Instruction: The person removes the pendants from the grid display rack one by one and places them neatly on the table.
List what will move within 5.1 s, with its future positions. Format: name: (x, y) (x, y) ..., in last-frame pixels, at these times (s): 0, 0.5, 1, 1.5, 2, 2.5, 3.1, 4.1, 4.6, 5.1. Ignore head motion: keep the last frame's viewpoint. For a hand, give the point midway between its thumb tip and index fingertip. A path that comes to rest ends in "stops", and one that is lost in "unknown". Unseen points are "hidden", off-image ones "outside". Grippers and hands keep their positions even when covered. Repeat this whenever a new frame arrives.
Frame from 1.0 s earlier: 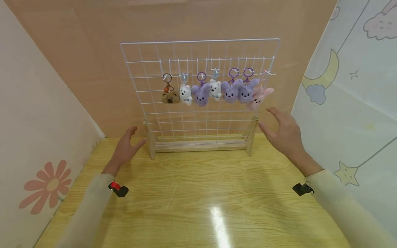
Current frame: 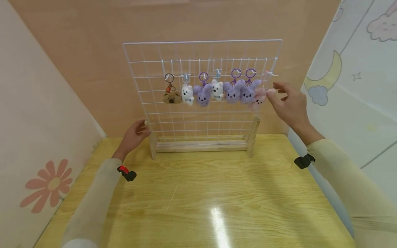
pink plush bunny keychain: (259, 97) (259, 97) (259, 97) (260, 96) (262, 96) (267, 100) (270, 108) (272, 144) (271, 161) (271, 173)
right hand: (275, 86) (276, 79) (273, 75) (274, 74) (276, 73) (283, 74) (286, 83) (286, 127) (285, 147) (286, 162)

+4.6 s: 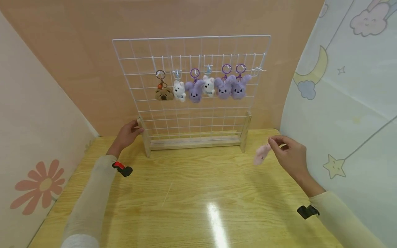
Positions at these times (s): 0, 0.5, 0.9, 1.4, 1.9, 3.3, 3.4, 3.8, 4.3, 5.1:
pink plush bunny keychain: (262, 154) (262, 165) (261, 175) (258, 176) (254, 174) (246, 174) stops
right hand: (275, 140) (276, 155) (276, 164) (269, 166) (261, 161) (248, 158) (246, 159) (243, 160) (246, 154) (255, 116)

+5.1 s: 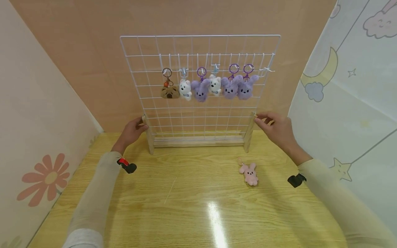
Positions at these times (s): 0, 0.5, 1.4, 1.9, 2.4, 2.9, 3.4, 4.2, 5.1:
purple plush bunny keychain: (246, 89) (246, 89) (246, 89) (246, 89) (244, 89) (246, 90) (250, 91) (251, 112) (244, 143)
right hand: (261, 118) (263, 92) (259, 69) (257, 67) (257, 65) (258, 66) (264, 66) (266, 90) (256, 130)

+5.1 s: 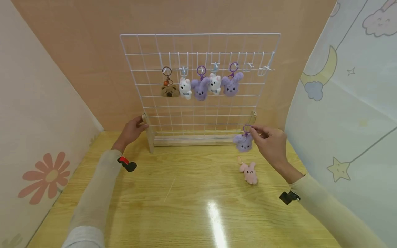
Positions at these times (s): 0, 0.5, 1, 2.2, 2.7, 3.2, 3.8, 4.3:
purple plush bunny keychain: (244, 142) (240, 155) (238, 167) (233, 177) stops
right hand: (255, 129) (250, 143) (248, 157) (242, 167) (241, 164) (240, 162) (235, 163) (234, 165)

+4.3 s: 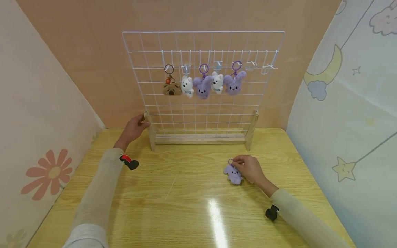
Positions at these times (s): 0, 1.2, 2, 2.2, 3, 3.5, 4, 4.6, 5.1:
right hand: (236, 164) (251, 115) (249, 79) (247, 74) (245, 64) stops

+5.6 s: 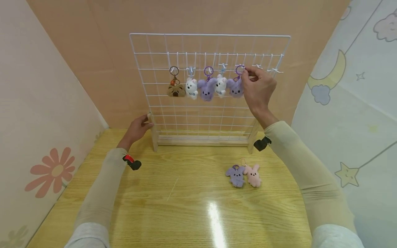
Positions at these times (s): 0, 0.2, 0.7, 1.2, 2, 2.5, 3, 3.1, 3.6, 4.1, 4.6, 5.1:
purple plush bunny keychain: (236, 87) (236, 88) (238, 89) (235, 98) (231, 122) (229, 137) (227, 150) (226, 152) (225, 162) (222, 175) (220, 182) (220, 184)
right hand: (250, 66) (251, 67) (254, 67) (251, 76) (244, 105) (241, 122) (237, 138) (237, 141) (235, 152) (231, 167) (229, 176) (229, 175)

